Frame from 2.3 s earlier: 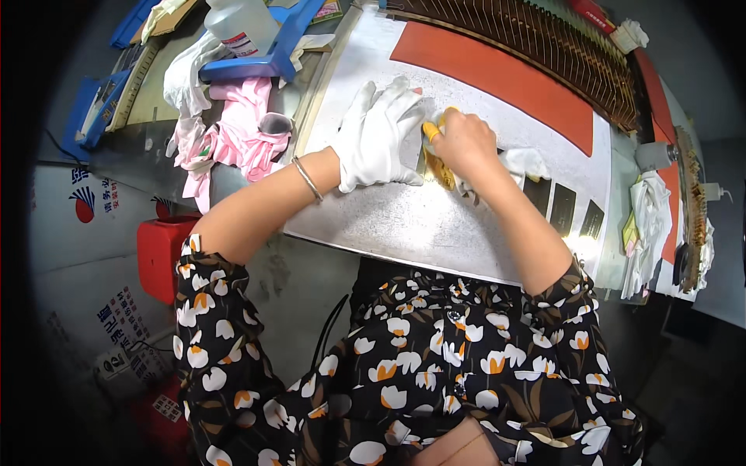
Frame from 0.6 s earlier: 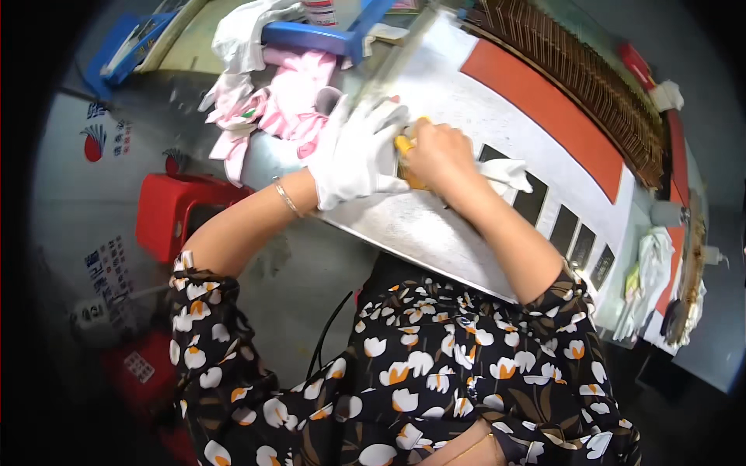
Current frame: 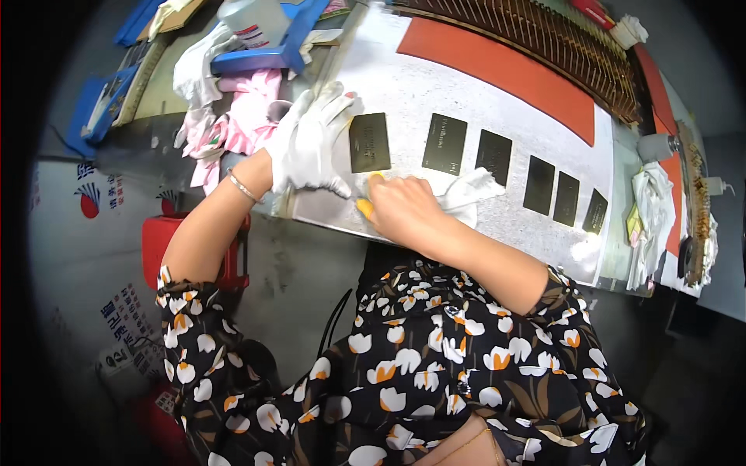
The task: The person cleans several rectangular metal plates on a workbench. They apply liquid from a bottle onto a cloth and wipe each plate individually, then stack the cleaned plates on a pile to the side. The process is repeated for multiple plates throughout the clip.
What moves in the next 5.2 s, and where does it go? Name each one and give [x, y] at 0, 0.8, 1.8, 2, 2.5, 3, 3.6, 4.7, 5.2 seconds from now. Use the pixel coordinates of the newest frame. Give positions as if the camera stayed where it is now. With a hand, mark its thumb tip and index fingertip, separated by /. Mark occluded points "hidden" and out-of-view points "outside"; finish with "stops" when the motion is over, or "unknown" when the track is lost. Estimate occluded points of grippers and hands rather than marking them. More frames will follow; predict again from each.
round wiping pad with white rag: [390, 196] [606, 298] [605, 282] [604, 280] [603, 280] [601, 281] [600, 276] [604, 274] [606, 271]
left hand: [344, 188]/[350, 106] [576, 229]/[584, 187] [563, 236]/[577, 172] [544, 217]/[559, 166] [557, 221]/[573, 195] [548, 224]/[568, 165] [529, 207]/[546, 176] [486, 184]/[498, 145] [493, 192]/[509, 137]
right hand: [370, 204]/[383, 193] [604, 278]/[600, 282] [612, 263]/[606, 259] [611, 262]/[606, 260] [611, 262]/[607, 261] [610, 264]/[606, 259] [608, 261]/[604, 256] [616, 259]/[612, 251] [615, 260]/[612, 253]

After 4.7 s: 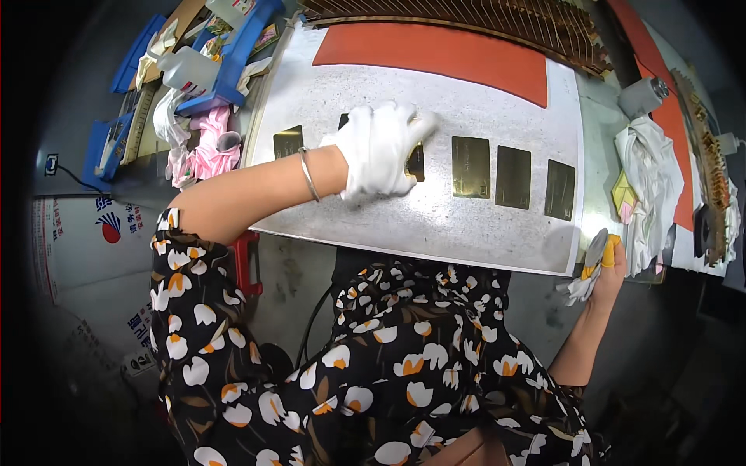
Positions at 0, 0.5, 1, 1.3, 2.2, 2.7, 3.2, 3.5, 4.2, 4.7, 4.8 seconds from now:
gold metal plate: [288, 143] [288, 143] [288, 143] [288, 143] [293, 152] [299, 168] [289, 160] stops
gold metal plate: [345, 121] [345, 121] [362, 145] [359, 152] [332, 154] stops
gold metal plate: [415, 160] [402, 156] [388, 155] stops
round wiping pad with white rag: [592, 262] [597, 258] [598, 257] [596, 257] [603, 254] [604, 253] [607, 253] [613, 253] [615, 253] [612, 252] [602, 259]
left hand: [407, 174]/[414, 131] [408, 181]/[411, 119] [357, 166]/[359, 114] [353, 168]/[350, 130] [295, 172]/[290, 124] [297, 177]/[291, 143] [292, 193]/[278, 135] [255, 154]/[276, 112] [275, 117]/[305, 105] [288, 124]/[310, 108] [288, 124]/[311, 107]
right hand: [606, 243]/[601, 233] [608, 244]/[603, 235] [614, 243]/[608, 236] [611, 240]/[606, 234] [615, 244]/[611, 232] [614, 242]/[610, 232] [618, 244]/[614, 233] [623, 244]/[619, 232] [626, 249]/[625, 235] [622, 245]/[620, 234] [608, 237]/[606, 228]

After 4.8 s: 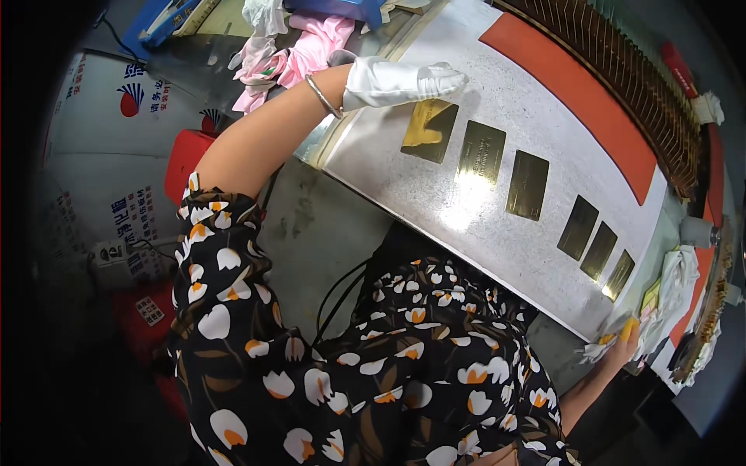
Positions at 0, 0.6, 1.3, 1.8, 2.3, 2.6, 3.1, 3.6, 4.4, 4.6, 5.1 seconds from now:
round wiping pad with white rag: [613, 336] [430, 149] [431, 142] [500, 275] [526, 304] [491, 229] [432, 149] [444, 193] [486, 265] [501, 269] [532, 295]
left hand: [450, 90]/[462, 81] [445, 107]/[467, 81] [443, 107]/[465, 81] [444, 105]/[470, 88] [512, 120]/[502, 96] [435, 93]/[454, 70] [439, 106]/[458, 80] [433, 101]/[458, 83] [510, 116]/[513, 109] [516, 140]/[522, 120] [547, 142]/[542, 127]
right hand: [626, 322]/[626, 314] [445, 162]/[439, 150] [434, 154]/[432, 146] [485, 278]/[496, 267] [514, 309]/[520, 302] [486, 236]/[494, 226] [437, 149]/[429, 142] [452, 204]/[452, 194] [476, 271]/[489, 256] [488, 276]/[508, 248] [523, 292]/[531, 283]

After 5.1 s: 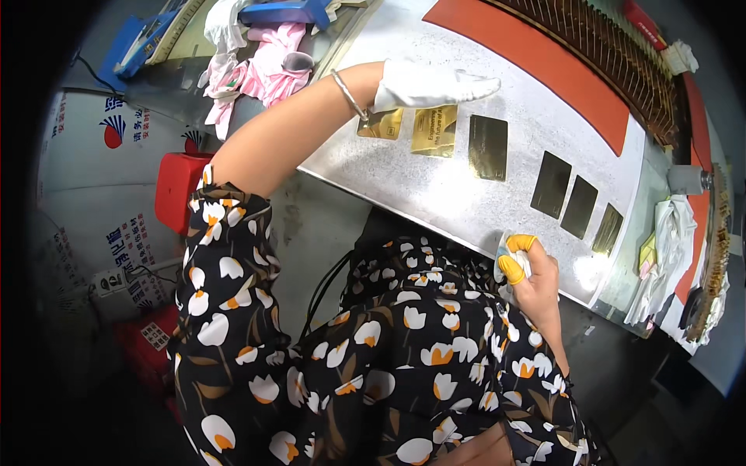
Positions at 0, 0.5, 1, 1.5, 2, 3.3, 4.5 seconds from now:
round wiping pad with white rag: [511, 261] [524, 262] [522, 264] [520, 260] [515, 254] [548, 269] [493, 94]
left hand: [493, 98]/[493, 90] [498, 102]/[494, 94] [525, 128]/[534, 120] [555, 154]/[540, 127] [606, 188]/[581, 158] [657, 249]/[651, 217] [384, 270]/[415, 202]
right hand: [500, 259]/[508, 249] [517, 257]/[520, 251] [515, 254]/[518, 245] [511, 256]/[515, 247] [506, 255]/[510, 244] [540, 273]/[538, 255] [495, 70]/[489, 54]

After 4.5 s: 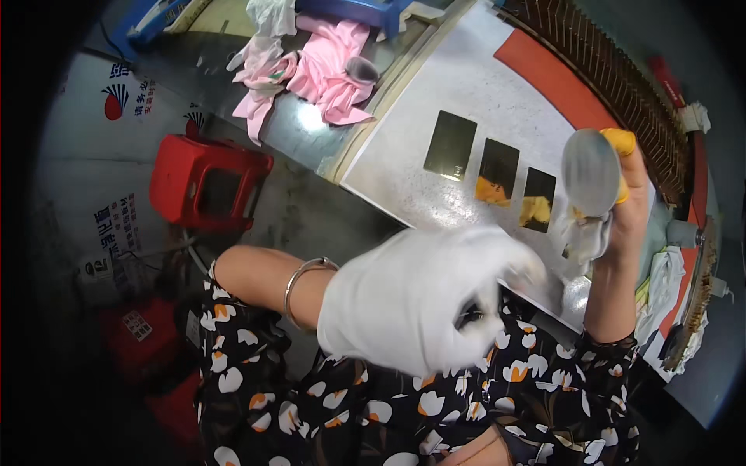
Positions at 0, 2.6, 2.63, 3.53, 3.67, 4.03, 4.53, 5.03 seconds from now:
round wiping pad with white rag: [590, 177] outside outside [625, 317] [624, 309] [625, 337] [641, 350] [607, 260]
large white cloth: [662, 291] [662, 291] [662, 291] [655, 297] [653, 291] [649, 296] [657, 307] [653, 300]
left hand: [490, 323]/[531, 269] outside outside [637, 300]/[638, 297] [635, 300]/[639, 290] [637, 295]/[641, 295] [663, 304]/[676, 289] [585, 289]/[610, 245]
right hand: [601, 161]/[593, 138] outside outside [630, 312]/[635, 313] [628, 310]/[632, 310] [628, 336]/[633, 330] [647, 345]/[649, 342] [613, 254]/[616, 254]

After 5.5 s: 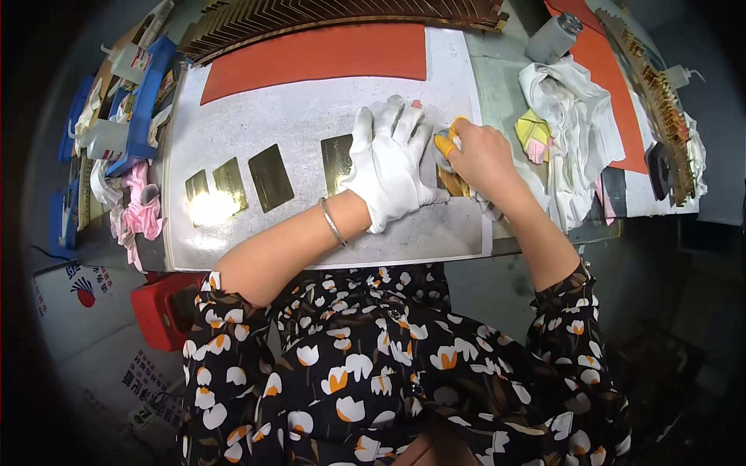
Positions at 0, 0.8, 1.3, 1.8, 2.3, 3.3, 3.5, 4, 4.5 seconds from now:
round wiping pad with white rag: [450, 148] [455, 203] [444, 207] [389, 148] [399, 184] [352, 149] [359, 167] [368, 211] [277, 147]
left hand: [440, 191]/[426, 123] [428, 203]/[430, 122] [380, 198]/[363, 130] [389, 192]/[366, 125] [384, 207]/[373, 125] [344, 192]/[319, 129] [347, 197]/[328, 133] [333, 209]/[319, 130] [280, 202]/[246, 151]
right hand: [449, 146]/[459, 138] [455, 204]/[469, 196] [439, 201]/[456, 191] [392, 146]/[399, 136] [391, 185]/[411, 179] [344, 145]/[363, 137] [353, 166]/[367, 155] [355, 212]/[377, 205] [271, 147]/[285, 136]

